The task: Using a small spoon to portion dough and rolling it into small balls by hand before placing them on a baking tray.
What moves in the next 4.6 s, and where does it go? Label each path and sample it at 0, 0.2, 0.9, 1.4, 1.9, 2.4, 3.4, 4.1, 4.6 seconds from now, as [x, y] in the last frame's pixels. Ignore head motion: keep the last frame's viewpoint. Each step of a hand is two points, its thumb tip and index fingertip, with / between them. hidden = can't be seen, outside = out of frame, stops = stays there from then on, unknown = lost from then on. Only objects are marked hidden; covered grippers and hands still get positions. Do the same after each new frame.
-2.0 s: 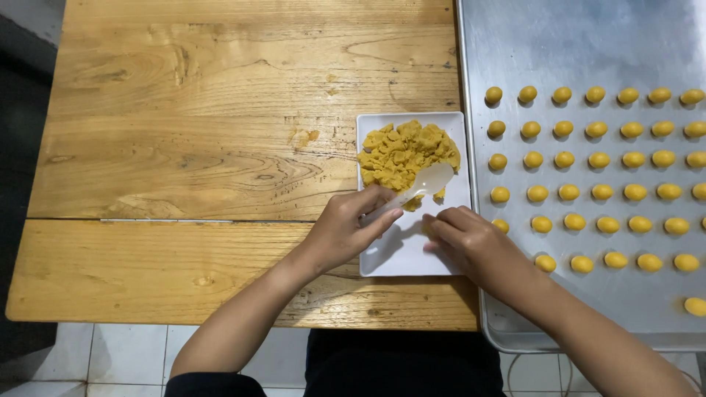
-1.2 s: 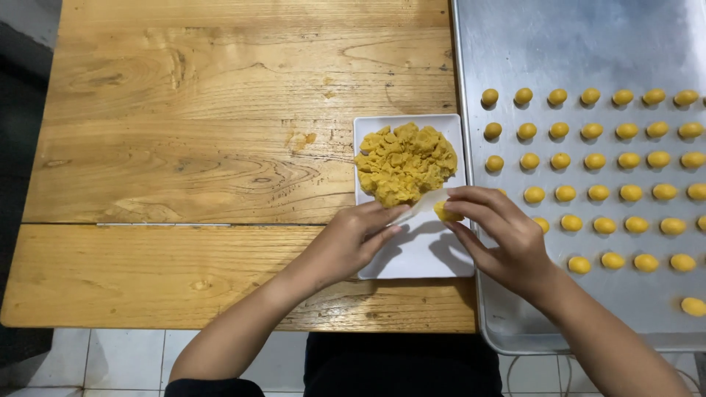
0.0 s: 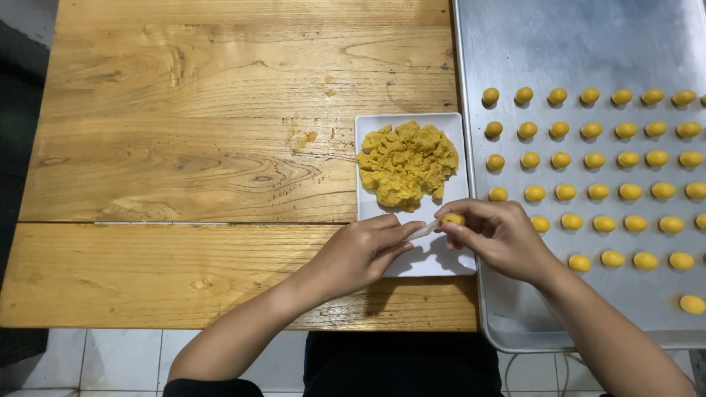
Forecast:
small yellow dough portion: [452, 219] [455, 221] [448, 217] [452, 222] [451, 216] [449, 220] [458, 201] [438, 239] [424, 232]
left hand: [409, 245]/[422, 226] [411, 246]/[423, 227] [407, 249]/[418, 230] [411, 247]/[422, 226] [408, 246]/[420, 229] [411, 247]/[422, 227] [412, 248]/[422, 223] [440, 221]/[462, 152] [417, 169]/[456, 167]
right hand: [449, 230]/[435, 216] [448, 229]/[436, 219] [451, 216]/[432, 206] [442, 230]/[437, 214] [435, 222]/[430, 208] [447, 210]/[434, 214] [450, 208]/[461, 195] [432, 245]/[433, 220] [470, 252]/[472, 216]

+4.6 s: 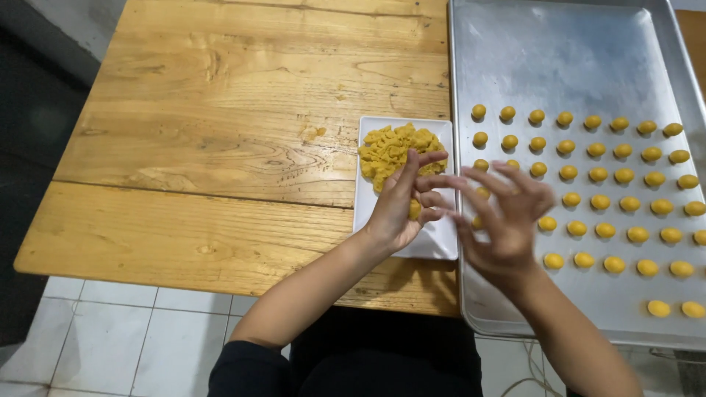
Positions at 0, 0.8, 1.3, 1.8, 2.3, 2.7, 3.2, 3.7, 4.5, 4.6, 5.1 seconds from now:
left hand: [410, 150]/[444, 155] [423, 175]/[455, 157] [392, 201]/[440, 154] [373, 168]/[418, 129] [397, 166]/[444, 149] [388, 162]/[438, 148] [398, 163]/[447, 150] [429, 176]/[476, 178] [402, 165]/[451, 155] [438, 180]/[480, 188] [429, 180]/[476, 174]
right hand: [450, 213]/[453, 182] [417, 226]/[418, 147] [381, 249]/[376, 162] [391, 245]/[381, 168] [356, 278]/[334, 201] [359, 269]/[336, 197] [358, 266]/[338, 201] [361, 265]/[339, 207] [360, 270]/[337, 206] [370, 256]/[350, 193] [375, 252]/[355, 191]

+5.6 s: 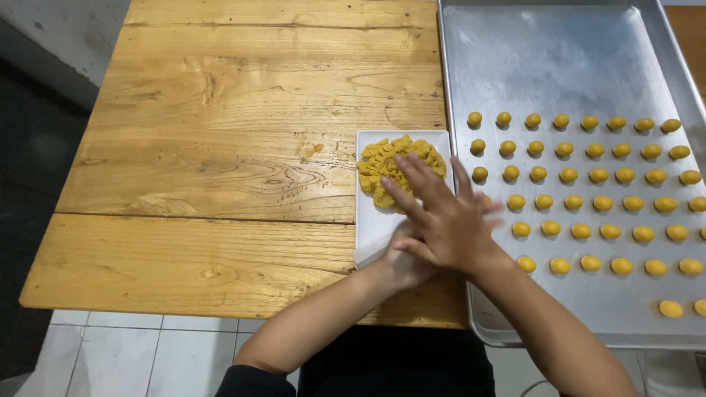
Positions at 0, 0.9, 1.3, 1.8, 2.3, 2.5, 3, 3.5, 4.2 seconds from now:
small yellow dough portion: hidden hidden [413, 218] [436, 210] [456, 209] stops
left hand: [383, 209]/[405, 163] [372, 228]/[390, 166] [408, 173]/[444, 173] [424, 182]/[458, 170] [457, 205]/[473, 194] [456, 203]/[474, 194] [450, 200]/[466, 187] stops
right hand: [387, 250]/[377, 180] [384, 254]/[366, 185] [445, 189]/[441, 156] [431, 217]/[431, 196] [452, 211]/[469, 194] [450, 214]/[477, 196] [450, 213]/[473, 194] [451, 214]/[471, 201] [448, 214]/[469, 201]

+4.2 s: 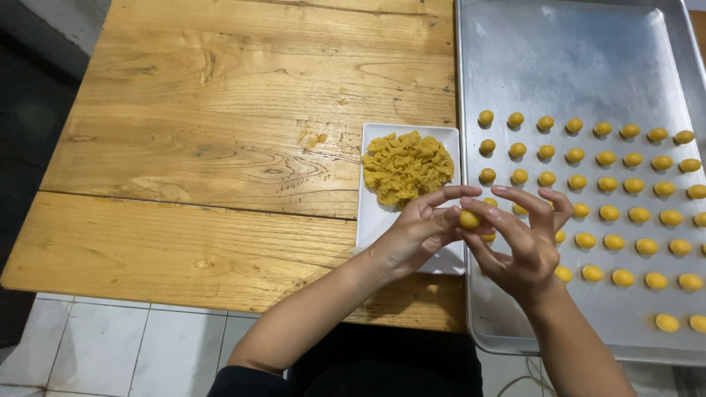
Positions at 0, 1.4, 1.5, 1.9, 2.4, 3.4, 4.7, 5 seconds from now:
left hand: [461, 210]/[482, 190] [458, 213]/[470, 190] [458, 213]/[468, 185] [461, 217]/[471, 186] [458, 210]/[475, 186] [465, 218]/[477, 182] [480, 246]/[485, 186] [482, 248]/[488, 184]
right hand: [458, 221]/[484, 212] [464, 220]/[489, 227] [461, 220]/[488, 227] [460, 219]/[486, 227] [458, 223]/[486, 227] [462, 231]/[517, 182] [455, 234]/[490, 197] [457, 235]/[492, 203]

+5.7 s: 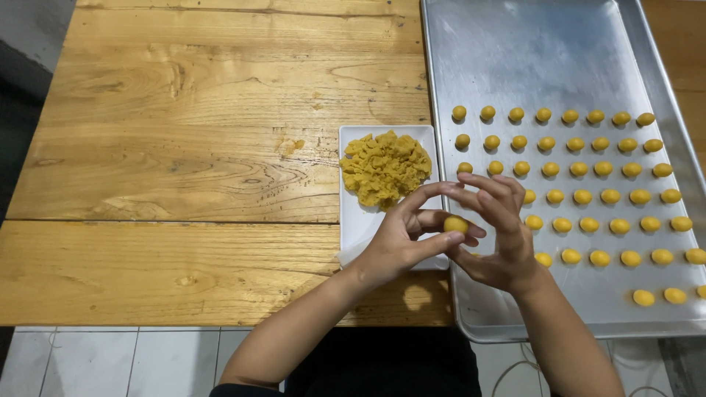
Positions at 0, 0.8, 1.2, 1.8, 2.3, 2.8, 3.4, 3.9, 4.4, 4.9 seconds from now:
small yellow dough portion: [456, 225] [455, 225] [457, 225] [459, 224] [458, 226] [455, 224] [691, 302] [619, 294] [610, 293] [610, 293]
left hand: [461, 244]/[464, 186] [462, 242]/[467, 187] [460, 242]/[464, 187] [462, 240]/[465, 186] [459, 240]/[462, 185] [453, 225]/[466, 185] [552, 345]/[569, 308] [570, 327]/[583, 303] [568, 323]/[585, 308] [503, 357]/[513, 339]
right hand: [438, 230]/[474, 193] [435, 234]/[468, 201] [438, 231]/[465, 205] [446, 230]/[466, 206] [441, 228]/[467, 204] [443, 246]/[463, 197] [679, 306]/[695, 290] [614, 302]/[619, 290] [685, 323]/[662, 289] [606, 288]/[613, 273]

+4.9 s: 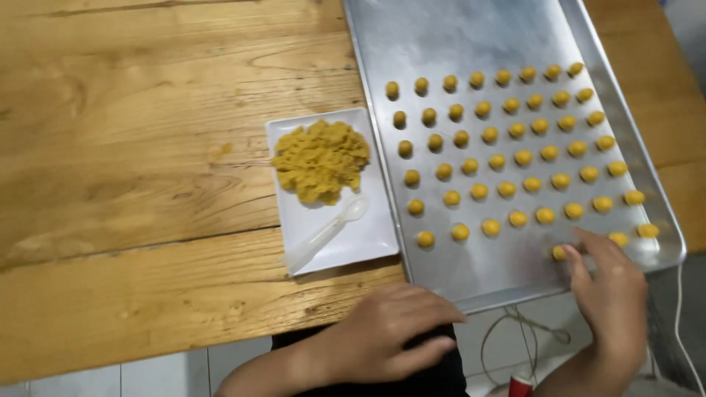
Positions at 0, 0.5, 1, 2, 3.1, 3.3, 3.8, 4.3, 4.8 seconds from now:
translucent white plastic spoon: [325, 235] [331, 203] [328, 176] [332, 199] [323, 192] [327, 195] [330, 197] [327, 197] [325, 193]
left hand: [452, 343]/[463, 322] [313, 223]/[312, 208] [312, 199]/[311, 187] [318, 213]/[319, 203] [309, 205]/[312, 195] [310, 209]/[314, 199] [309, 213]/[315, 202] [311, 212]/[317, 201] [309, 208]/[314, 196]
right hand: [568, 251]/[574, 235] [402, 193]/[394, 149] [357, 179]/[366, 134] [373, 174]/[358, 129] [387, 162]/[377, 148] [378, 161]/[374, 134] [382, 148]/[375, 138] [377, 155]/[371, 139] [368, 229]/[347, 227]

